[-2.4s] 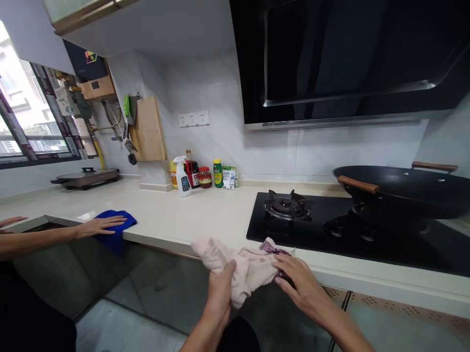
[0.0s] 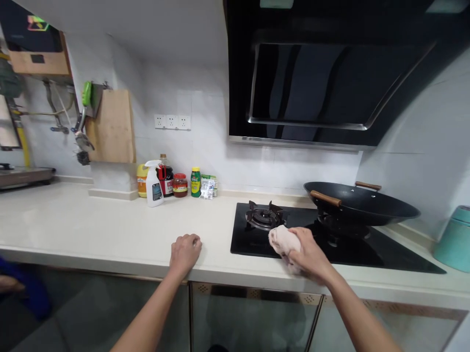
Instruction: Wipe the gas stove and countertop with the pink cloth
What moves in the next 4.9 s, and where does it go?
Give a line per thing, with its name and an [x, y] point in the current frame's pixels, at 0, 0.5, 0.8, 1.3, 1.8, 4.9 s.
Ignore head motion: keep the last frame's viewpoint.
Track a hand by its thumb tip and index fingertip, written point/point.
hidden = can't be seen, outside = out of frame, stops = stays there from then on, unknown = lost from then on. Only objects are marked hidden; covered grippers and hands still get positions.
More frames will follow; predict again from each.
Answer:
pink cloth: [286, 244] [284, 234] [270, 240] [266, 246] [287, 250] [354, 247]
right hand: [290, 251]/[287, 231] [278, 233]/[284, 228] [268, 241]/[269, 235] [271, 251]/[265, 239] [280, 246]/[281, 239] [352, 242]/[348, 235]

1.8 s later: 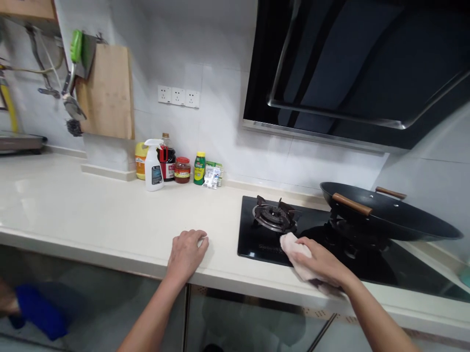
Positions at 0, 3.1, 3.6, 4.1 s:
pink cloth: [301, 257] [374, 261] [354, 238] [339, 235]
left hand: [203, 239]/[206, 239] [199, 233]/[193, 233] [195, 233]/[190, 235] [201, 231]/[196, 234]
right hand: [294, 253]/[293, 243] [373, 256]/[367, 246] [348, 233]/[341, 230] [332, 228]/[333, 233]

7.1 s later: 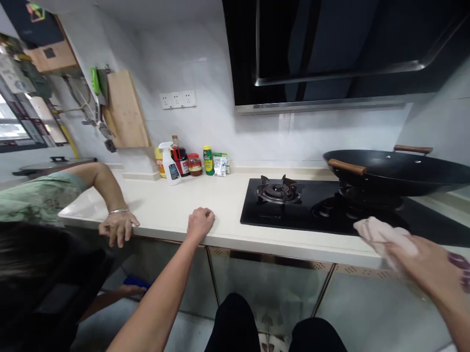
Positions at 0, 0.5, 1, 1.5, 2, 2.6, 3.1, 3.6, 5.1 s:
pink cloth: hidden [278, 231] [224, 221] [252, 223] [218, 225] [333, 245] [273, 237] [220, 233] [286, 239]

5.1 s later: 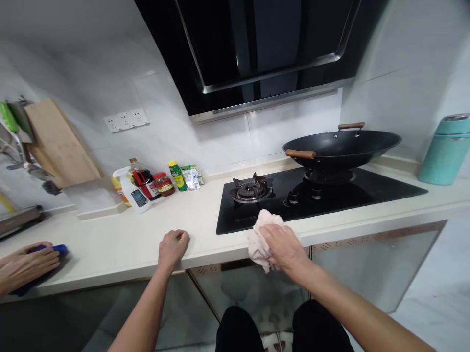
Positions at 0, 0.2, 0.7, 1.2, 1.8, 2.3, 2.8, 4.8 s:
pink cloth: [264, 240] [308, 232] [388, 216] [293, 235] [398, 213] [344, 236] [289, 260] hidden
right hand: [270, 256]/[259, 230] [313, 245]/[303, 222] [389, 227]/[388, 208] [301, 247]/[293, 226] [404, 226]/[396, 203] unknown

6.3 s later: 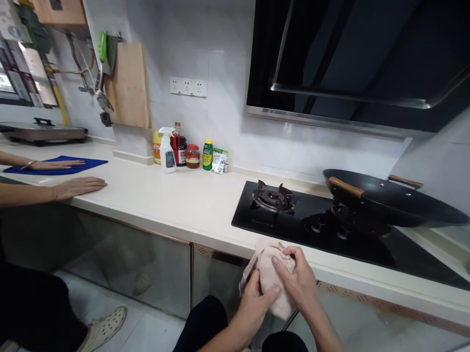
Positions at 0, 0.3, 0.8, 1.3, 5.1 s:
pink cloth: [270, 276] [273, 283] [275, 268] [276, 262] [200, 149]
left hand: [281, 289]/[274, 266] [269, 272]/[271, 262] [275, 243]/[278, 243] [280, 233]/[273, 236] unknown
right hand: [277, 257]/[283, 252] [287, 271]/[277, 257] [303, 262]/[310, 269] [303, 217]/[304, 220] [242, 110]/[247, 117]

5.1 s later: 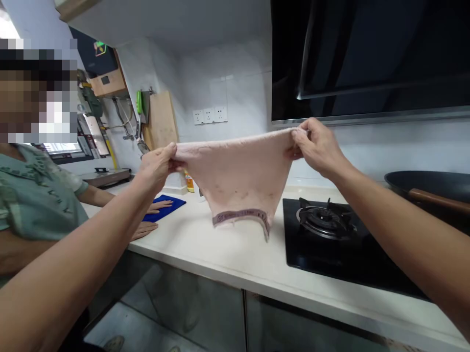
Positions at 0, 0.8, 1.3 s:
pink cloth: [239, 179] [243, 242] [243, 242]
right hand: [290, 134]/[296, 139] [301, 225]/[302, 225] [357, 271]/[349, 262]

